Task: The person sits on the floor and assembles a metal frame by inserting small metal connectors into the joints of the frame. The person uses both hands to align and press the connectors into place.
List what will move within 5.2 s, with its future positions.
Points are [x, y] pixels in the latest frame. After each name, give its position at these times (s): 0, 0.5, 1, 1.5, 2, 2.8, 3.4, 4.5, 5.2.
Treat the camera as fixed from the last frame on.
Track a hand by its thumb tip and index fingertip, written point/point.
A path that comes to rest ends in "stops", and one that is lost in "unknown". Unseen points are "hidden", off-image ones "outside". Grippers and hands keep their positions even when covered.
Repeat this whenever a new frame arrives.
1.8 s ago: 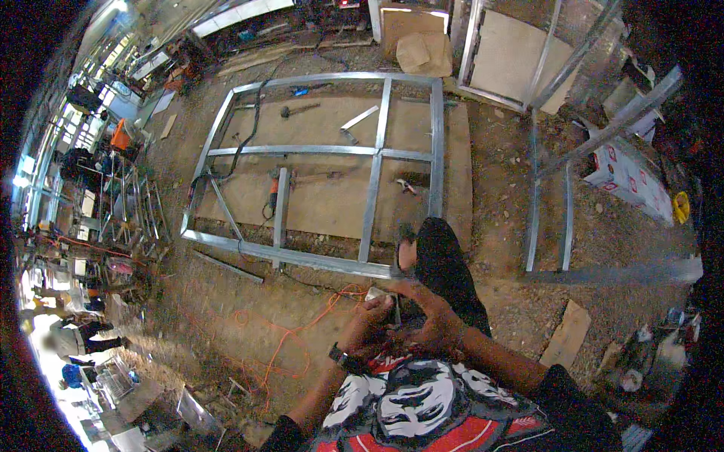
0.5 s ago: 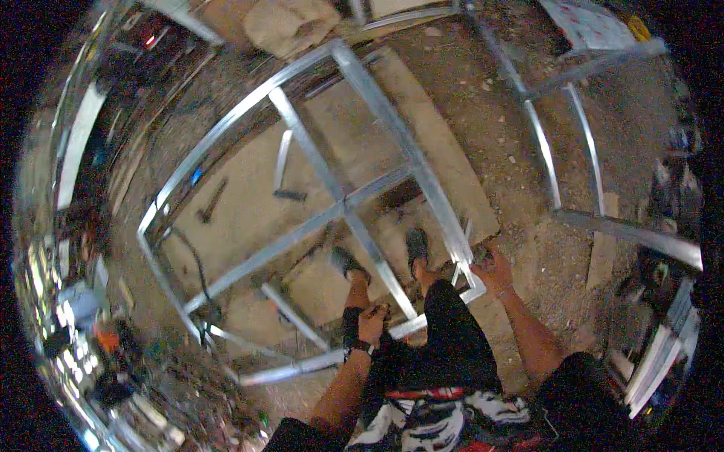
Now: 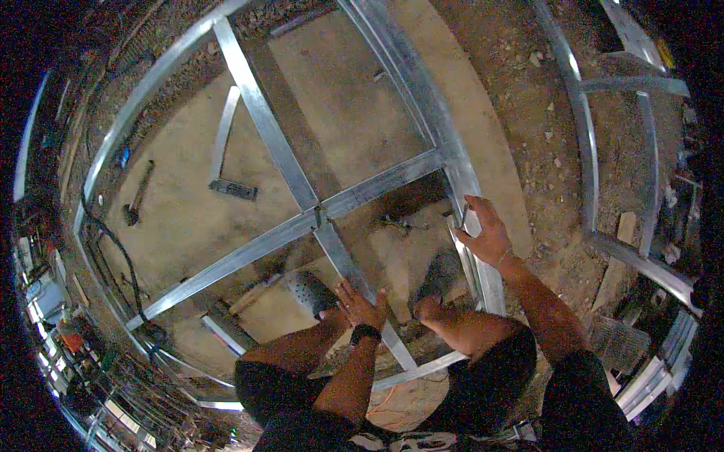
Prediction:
small black hand tool: [471, 223] [423, 211] [437, 190] [472, 227] [460, 235] [391, 219] [351, 200] stops
small dark metal connector: [318, 215] [318, 215] [318, 215] [315, 204] [336, 215] [371, 231] [329, 219] [336, 238] [337, 236]
left hand: [380, 293]/[342, 281] [375, 291]/[345, 291] [374, 278]/[340, 273] [318, 201]/[296, 201] [383, 222]/[375, 214] [380, 230]/[375, 216] [336, 216]/[322, 204] [345, 233]/[337, 226] [344, 233]/[336, 224]
right hand: [458, 232]/[468, 197] [415, 223]/[408, 189] [432, 206]/[420, 173] [462, 232]/[478, 207] [447, 236]/[471, 220] [384, 229]/[389, 199] [352, 208]/[349, 194] stops

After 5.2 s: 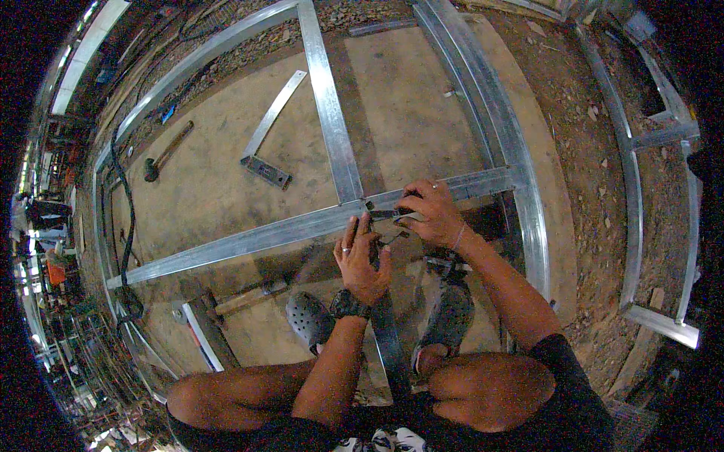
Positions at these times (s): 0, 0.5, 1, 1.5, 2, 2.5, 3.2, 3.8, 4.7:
small black hand tool: [405, 209] [404, 207] [404, 208] [405, 208] [404, 208] [435, 232] [422, 265] [446, 265] [450, 258]
small dark metal connector: [377, 247] [377, 247] [376, 248] [372, 246] [372, 246] [371, 249] [385, 261] [362, 212] [366, 215]
left hand: [384, 248]/[377, 236] [385, 248]/[375, 235] [384, 248]/[375, 232] [378, 246]/[371, 233] [381, 246]/[373, 232] [380, 247]/[372, 237] [395, 256]/[389, 240] [392, 224]/[354, 187] [391, 222]/[361, 192]
right hand: [403, 223]/[400, 206] [401, 221]/[398, 204] [402, 221]/[399, 203] [402, 224]/[399, 202] [399, 223]/[397, 204] [419, 235]/[422, 213] [421, 245]/[415, 249] [448, 249]/[436, 242] [450, 240]/[439, 235]

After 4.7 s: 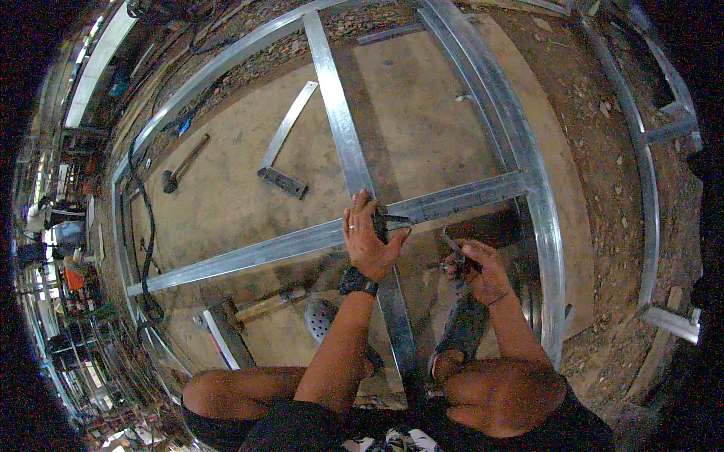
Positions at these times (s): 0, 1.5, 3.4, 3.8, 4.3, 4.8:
small black hand tool: [465, 264] [400, 243] stops
small dark metal connector: [381, 224] [386, 242] [386, 238] stops
left hand: [406, 229]/[376, 201] [389, 250]/[354, 224] [386, 242]/[357, 203] [389, 233]/[364, 193] [389, 235]/[377, 198] [388, 233]/[374, 202]
right hand: [466, 247]/[455, 241] [396, 237]/[398, 236] [401, 235]/[403, 243] [399, 235]/[405, 239] stops

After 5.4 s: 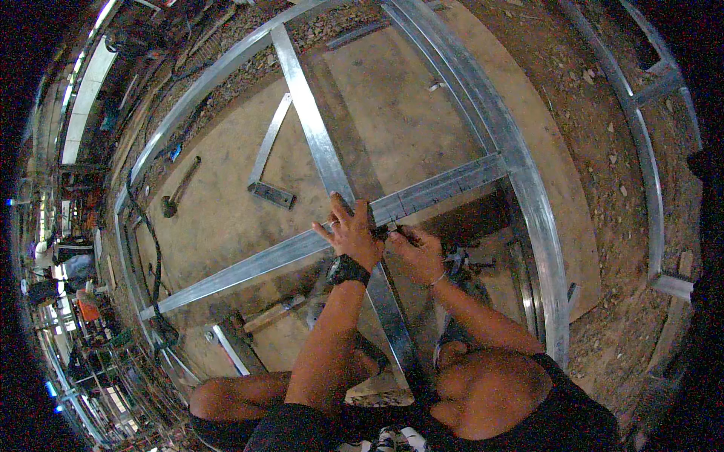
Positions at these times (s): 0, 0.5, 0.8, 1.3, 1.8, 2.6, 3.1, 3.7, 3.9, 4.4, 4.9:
left hand: [378, 237]/[361, 203] [378, 235]/[361, 203] [379, 234]/[349, 195] [376, 241]/[343, 245] [362, 236]/[370, 233] [380, 238]/[347, 244] [381, 232]/[349, 242] stops

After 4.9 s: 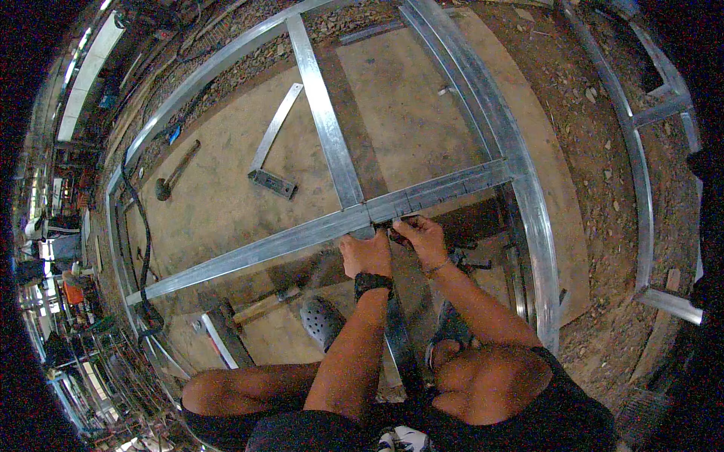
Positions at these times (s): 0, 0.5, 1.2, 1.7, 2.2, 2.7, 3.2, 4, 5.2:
small black hand tool: [402, 231] [400, 230] [401, 230] [398, 246] [398, 237] [420, 244] [463, 264] hidden hidden
small metal connector with silver tab: [456, 257] [456, 257] [456, 257] [456, 257] [456, 257] [456, 257] [456, 257] [447, 260] [410, 217]
right hand: [395, 223]/[396, 223] [397, 223]/[396, 222] [394, 226]/[395, 224] [390, 238]/[386, 238] [384, 241]/[380, 235] [410, 248]/[413, 237] [463, 266]/[470, 254] [440, 266]/[449, 249] [415, 211]/[417, 210]

